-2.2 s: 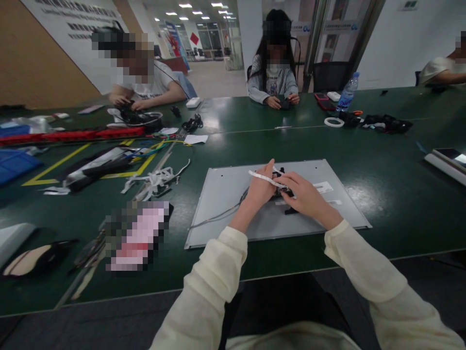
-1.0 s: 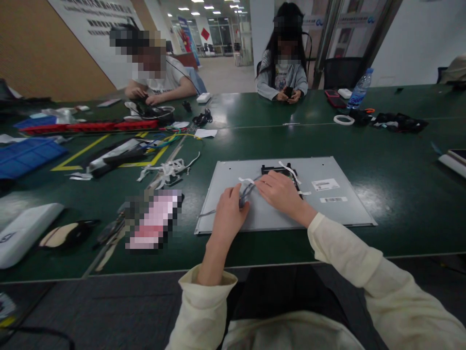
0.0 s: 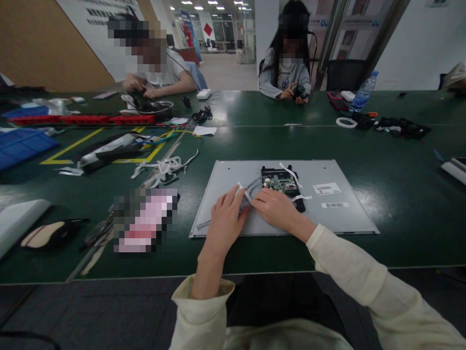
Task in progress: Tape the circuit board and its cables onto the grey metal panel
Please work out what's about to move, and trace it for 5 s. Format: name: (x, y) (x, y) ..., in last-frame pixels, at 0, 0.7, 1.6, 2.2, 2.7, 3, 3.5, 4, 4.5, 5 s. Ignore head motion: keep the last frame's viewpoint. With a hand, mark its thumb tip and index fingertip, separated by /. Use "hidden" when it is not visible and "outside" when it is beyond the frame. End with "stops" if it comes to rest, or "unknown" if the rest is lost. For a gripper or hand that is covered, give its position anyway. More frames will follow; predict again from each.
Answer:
grey metal panel: (280, 196) (280, 196) (280, 196) (280, 196) (280, 196) (280, 196) (280, 196) (319, 182) (369, 177) (384, 175)
circuit board in black frame with cables: (280, 183) (280, 183) (280, 183) (280, 183) (280, 183) (280, 183) (276, 182) (307, 167) (358, 162) (375, 159)
white tape strip: (245, 192) (243, 189) (247, 195) (248, 198) (247, 197) (246, 197) (244, 195) (276, 165) (330, 150) (348, 146)
white tape strip: (292, 173) (292, 173) (292, 173) (292, 173) (292, 173) (292, 173) (288, 170) (321, 161) hidden hidden
left hand: (246, 208)/(247, 191) (246, 208)/(251, 195) (246, 197)/(245, 188) (247, 200)/(241, 184) (246, 201)/(241, 183) (243, 197)/(232, 175) (234, 195)/(220, 172) (237, 198)/(228, 175) (239, 199)/(231, 178) (242, 199)/(234, 177)
right hand: (255, 206)/(257, 208) (256, 207)/(253, 207) (256, 249)/(252, 215) (266, 257)/(257, 232) unknown

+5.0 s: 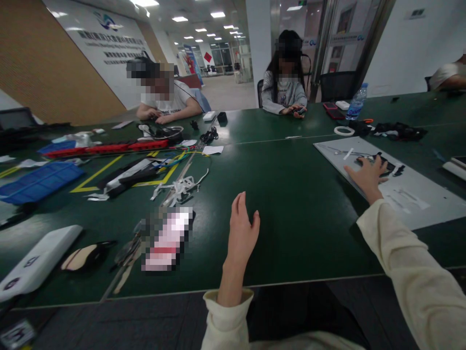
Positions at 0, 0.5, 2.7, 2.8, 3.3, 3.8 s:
circuit board in black frame with cables: (376, 163) (375, 163) hidden (367, 161) (384, 143) (331, 155)
left hand: (256, 212)/(247, 192) (263, 221)/(265, 208) (285, 190)/(288, 192) (286, 191)/(288, 192) (284, 190)/(286, 193) (280, 180)/(283, 173)

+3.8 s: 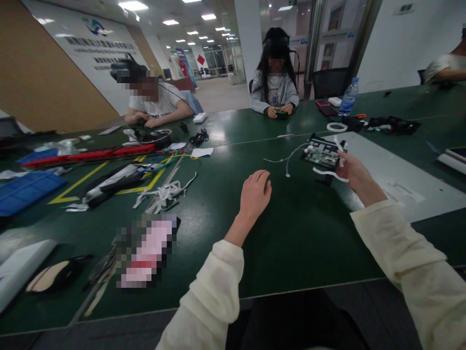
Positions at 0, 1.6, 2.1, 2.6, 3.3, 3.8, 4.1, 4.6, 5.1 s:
circuit board in black frame with cables: (322, 154) (361, 164) (361, 164) (355, 165) (335, 166) (336, 169) (352, 163) (273, 207) (271, 205)
white tape strip: hidden (382, 167) hidden hidden hidden hidden hidden (280, 189) (276, 188)
white tape strip: (331, 174) (353, 174) (353, 174) (342, 174) (327, 174) (336, 177) (322, 189) (282, 224) (278, 224)

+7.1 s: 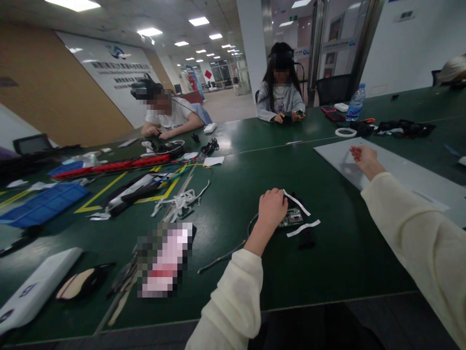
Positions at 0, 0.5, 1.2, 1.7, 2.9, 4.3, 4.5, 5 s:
grey metal panel: (393, 181) (393, 181) (393, 181) (399, 180) (359, 185) (295, 215) stops
circuit board in black frame with cables: (288, 215) (285, 216) (284, 214) (287, 212) (288, 199) (292, 200) (293, 203) (293, 203)
white tape strip: hidden (266, 207) (266, 211) (255, 211) (251, 208) (259, 207) (262, 209) (263, 210)
white tape strip: (297, 202) hidden hidden (297, 200) (298, 184) (301, 186) (301, 191) (301, 191)
white tape strip: (304, 227) (299, 229) (295, 229) (303, 225) (303, 214) stops
left hand: (287, 198)/(285, 195) (285, 200)/(285, 198) (288, 198)/(286, 194) (292, 225)/(284, 192) (290, 217)/(285, 183) (294, 217)/(287, 184) (295, 219)/(288, 189) (296, 219)/(288, 190)

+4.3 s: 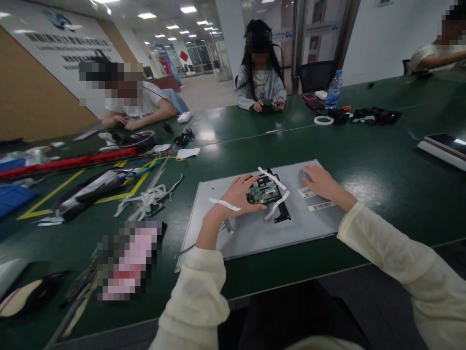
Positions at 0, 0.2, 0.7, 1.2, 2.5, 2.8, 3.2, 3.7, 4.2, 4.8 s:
white tape strip: (225, 203) (230, 204) (232, 205) (232, 205) (231, 205) (229, 205) (232, 201) (246, 200) stops
left hand: (265, 209)/(260, 177) (268, 211)/(262, 182) (269, 212)/(262, 183) (270, 212)/(263, 183) (269, 208)/(262, 182) (267, 208)/(262, 182) (261, 182)/(261, 172) (264, 185)/(269, 179) stops
right hand: (305, 178)/(301, 170) (304, 180)/(300, 171) (295, 181)/(290, 181) (282, 191)/(284, 190) (283, 177)/(279, 176) (283, 178)/(279, 176) (282, 180)/(279, 177) (285, 184)/(282, 179) (288, 185)/(284, 184) (284, 188)/(281, 185)

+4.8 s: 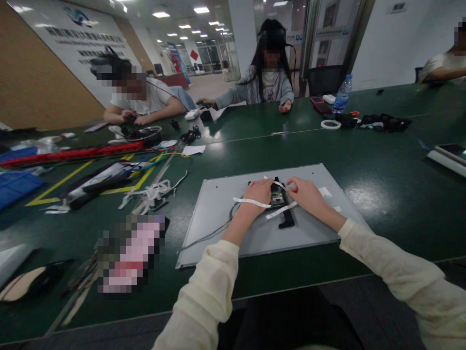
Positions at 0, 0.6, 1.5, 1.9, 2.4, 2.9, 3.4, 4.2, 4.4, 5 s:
right hand: (289, 190)/(286, 187) (291, 192)/(287, 186) (295, 186)/(290, 188) (292, 191)/(286, 191) (293, 193)/(285, 193) (294, 193)/(287, 196) (293, 193)/(288, 195) (295, 193)/(291, 196) (295, 192)/(289, 194) (296, 192)/(294, 194)

